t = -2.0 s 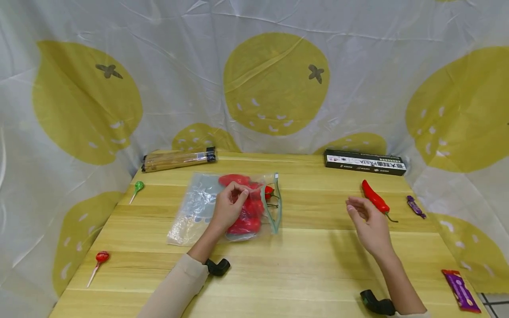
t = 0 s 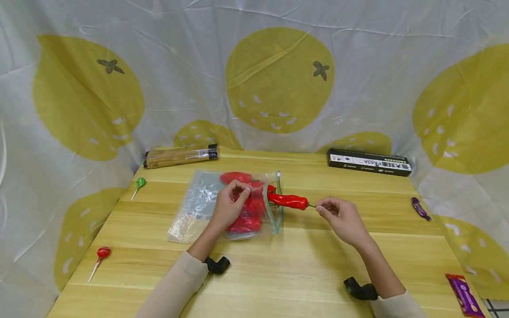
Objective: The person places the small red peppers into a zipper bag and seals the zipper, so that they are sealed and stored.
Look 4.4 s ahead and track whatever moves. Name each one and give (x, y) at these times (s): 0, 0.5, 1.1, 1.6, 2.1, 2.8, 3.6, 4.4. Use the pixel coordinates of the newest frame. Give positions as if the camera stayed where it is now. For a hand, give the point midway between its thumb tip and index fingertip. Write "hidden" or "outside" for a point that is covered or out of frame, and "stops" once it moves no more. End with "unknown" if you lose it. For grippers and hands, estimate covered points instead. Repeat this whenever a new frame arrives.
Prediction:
clear zipper bag: (227, 208) (227, 207) (227, 207) (227, 207) (227, 208) (227, 209) (229, 208) (237, 213)
small red pepper: (289, 201) (265, 196) (261, 192) (261, 192) (261, 192) (261, 192) hidden hidden
right hand: (312, 209) (282, 201) (285, 189) (288, 197) (276, 192) (282, 202) (271, 222) (288, 209)

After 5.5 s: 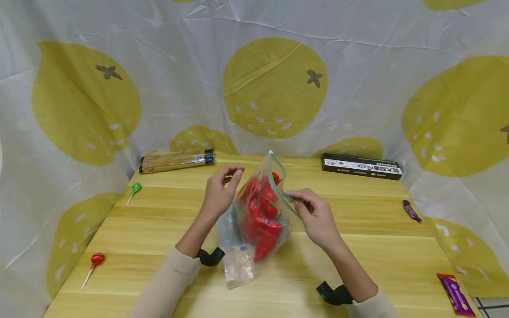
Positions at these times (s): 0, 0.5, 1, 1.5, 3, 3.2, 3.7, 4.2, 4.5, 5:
clear zipper bag: (254, 221) (258, 222) (269, 224) (267, 223) (275, 198) (274, 200) (274, 204) (270, 196) stops
left hand: (239, 171) (252, 151) (234, 168) (224, 176) (234, 152) (237, 156) (240, 162) (220, 157) (206, 156) (219, 158)
right hand: (285, 198) (286, 200) (304, 189) (310, 193) (261, 150) (247, 149) (245, 161) (277, 158) (309, 157) (282, 167)

